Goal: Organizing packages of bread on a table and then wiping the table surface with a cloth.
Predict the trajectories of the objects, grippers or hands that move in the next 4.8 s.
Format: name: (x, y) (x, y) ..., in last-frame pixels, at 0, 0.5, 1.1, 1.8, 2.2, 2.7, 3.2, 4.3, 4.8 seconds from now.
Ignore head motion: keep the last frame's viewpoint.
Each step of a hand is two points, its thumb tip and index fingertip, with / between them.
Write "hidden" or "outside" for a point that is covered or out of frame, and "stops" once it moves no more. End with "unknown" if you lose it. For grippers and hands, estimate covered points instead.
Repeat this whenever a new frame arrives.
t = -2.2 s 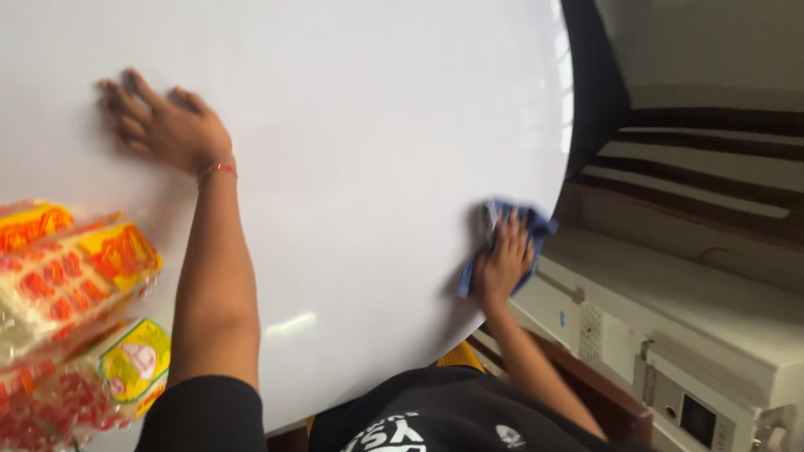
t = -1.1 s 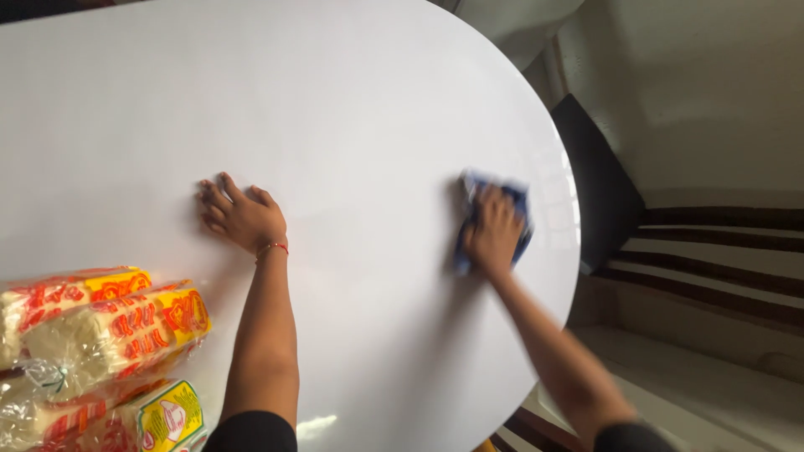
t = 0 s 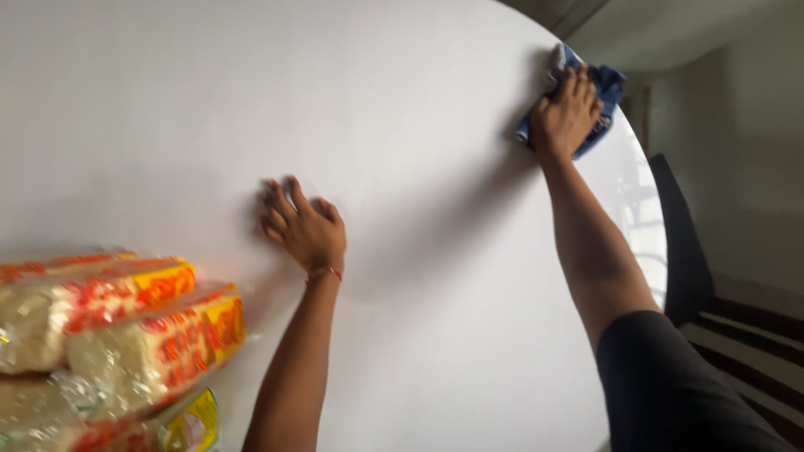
blue cloth: (573, 103) (485, 302) (477, 47) (413, 225) (545, 247) (409, 49) (480, 349) (373, 121) (467, 392)
left hand: (320, 205)/(289, 182) (316, 204)/(281, 180) (313, 196)/(281, 173) (320, 206)/(288, 184) (325, 212)/(292, 190) (328, 196)/(293, 176) (337, 210)/(302, 186) (341, 195)/(309, 177) (362, 307)/(347, 281)
right hand: (546, 106)/(570, 72) (459, 308)/(469, 265) (450, 50)/(467, 9) (395, 239)/(383, 202) (517, 234)/(545, 205) (388, 58)/(394, 23) (450, 355)/(455, 315) (348, 137)/(338, 110) (436, 392)/(429, 357)

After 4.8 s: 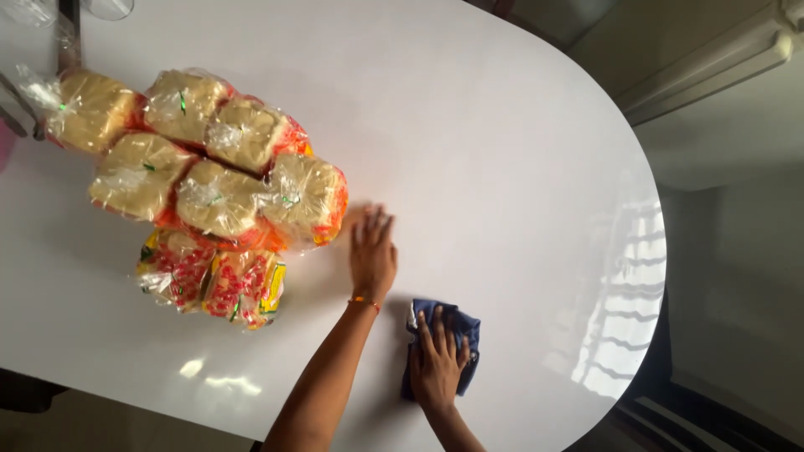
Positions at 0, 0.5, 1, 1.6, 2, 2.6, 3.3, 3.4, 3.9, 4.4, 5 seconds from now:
blue cloth: (441, 348) (462, 169) (471, 74) (447, 191) (604, 297) (520, 194) (413, 176) (435, 244) (496, 179) (504, 100) (620, 269)
left hand: (393, 243)/(394, 216) (387, 250)/(381, 222) (395, 248)/(385, 221) (382, 236)/(376, 212) (376, 240)/(372, 215) (378, 239)/(374, 212) (385, 252)/(383, 223) (382, 252)/(380, 224) (381, 258)/(378, 227) (378, 257)/(376, 224) (372, 246)/(373, 215)
right hand: (414, 339)/(423, 308) (441, 159)/(458, 134) (450, 65)/(459, 41) (430, 193)/(435, 170) (589, 278)/(612, 273) (500, 181)/(530, 165) (392, 189)/(402, 159) (408, 250)/(417, 220) (467, 181)/(483, 147) (487, 95)/(493, 74) (605, 259)/(629, 253)

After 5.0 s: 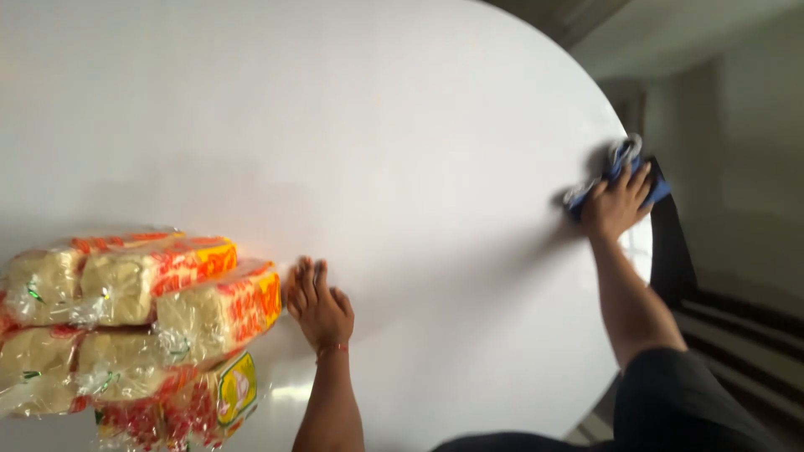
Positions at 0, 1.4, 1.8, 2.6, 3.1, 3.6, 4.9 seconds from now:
blue cloth: (618, 186) (416, 268) (508, 329) (638, 307) (555, 288) (581, 212) (378, 231)
left hand: (333, 291)/(319, 261) (343, 302)/(329, 273) (342, 306)/(330, 276) (345, 293)/(332, 264) (343, 291)/(327, 261) (340, 297)/(323, 268) (334, 307)/(320, 281)
right hand: (596, 182)/(622, 163) (400, 285)/(394, 251) (487, 337)/(491, 294) (611, 296)/(637, 277) (532, 286)/(555, 258) (556, 210)/(582, 184) (365, 252)/(354, 220)

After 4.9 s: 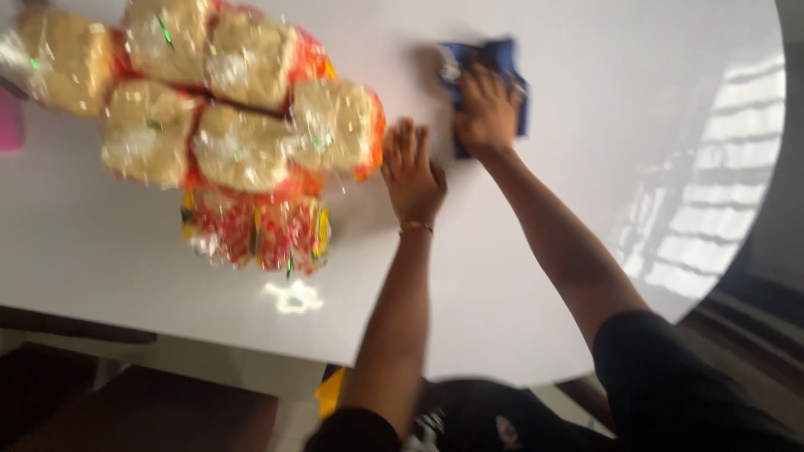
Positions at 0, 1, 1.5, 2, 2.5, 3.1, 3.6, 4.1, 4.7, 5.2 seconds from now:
blue cloth: (485, 92) (439, 144) (531, 312) (663, 277) (590, 291) (689, 190) (595, 316) (707, 223) (638, 226) (551, 235)
left hand: (428, 161)/(422, 127) (408, 289)/(424, 279) (449, 223)/(441, 200) (428, 211)/(411, 187) (428, 210)/(409, 185) (424, 209)/(406, 185) (421, 212)/(402, 189) (427, 212)/(408, 187) (429, 214)/(413, 189) (425, 212)/(405, 188)
right hand: (464, 114)/(463, 73) (410, 158)/(413, 123) (511, 310)/(528, 283) (644, 264)/(676, 253) (567, 285)/(600, 259) (663, 187)/(695, 163) (573, 311)/(612, 286) (674, 216)/(724, 188) (622, 224)/(655, 194) (570, 234)/(574, 210)

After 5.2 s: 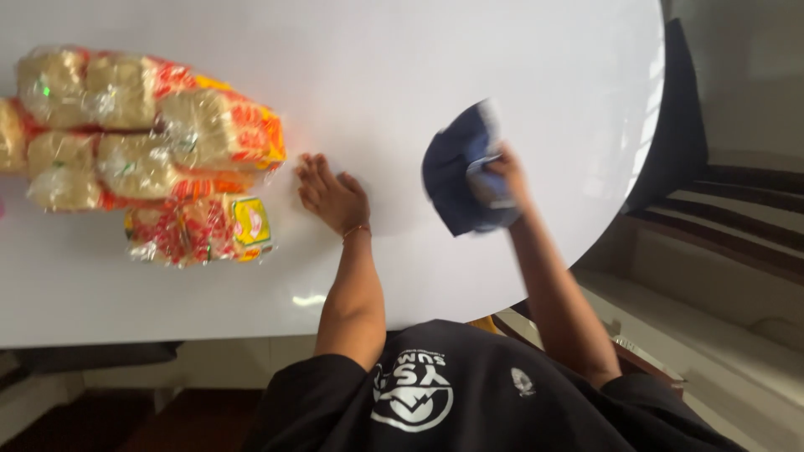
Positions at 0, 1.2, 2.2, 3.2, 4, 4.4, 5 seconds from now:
blue cloth: (467, 172) outside (435, 20) (551, 212) outside outside (580, 104)
left hand: (344, 176)/(317, 157) (340, 173)/(314, 149) (339, 180)/(311, 156) (327, 164)/(308, 145) (337, 27)/outside (337, 33)/(325, 5) (331, 50)/(322, 24)
right hand: (483, 166)/(481, 144) outside (405, 24)/outside (529, 201)/(561, 173) outside outside (560, 87)/(598, 64)

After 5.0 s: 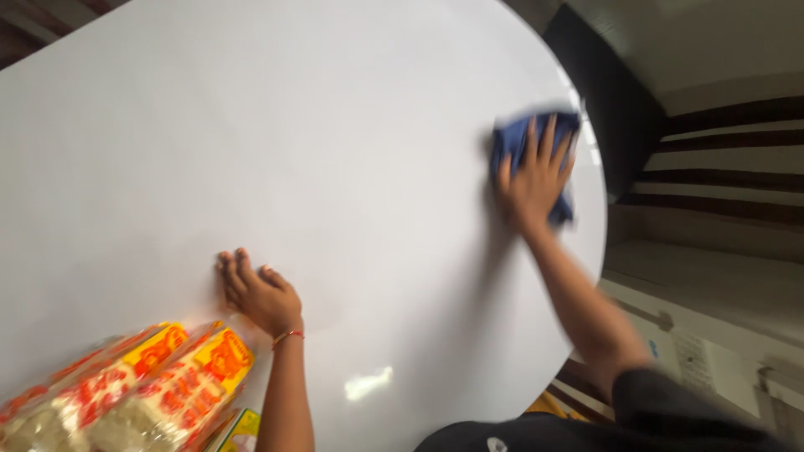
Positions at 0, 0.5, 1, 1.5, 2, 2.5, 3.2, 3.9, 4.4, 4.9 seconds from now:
blue cloth: (535, 166) (362, 207) (527, 167) (261, 15) (217, 179) (493, 284) (263, 236) (374, 150) (590, 212) (401, 374)
left hand: (263, 267)/(242, 250) (259, 272)/(237, 255) (257, 275)/(231, 258) (260, 264)/(231, 248) (265, 269)/(219, 256) (344, 388)/(317, 369) (345, 383)/(323, 362) (336, 372)/(318, 351) (337, 386)/(321, 365) outside
right hand: (504, 159)/(532, 119) (347, 235)/(333, 192) (491, 151)/(517, 116) (236, 26)/outside (214, 214)/(178, 191) (462, 292)/(458, 248) (254, 268)/(228, 246) (345, 165)/(339, 121) (566, 202)/(580, 172) (380, 400)/(364, 366)

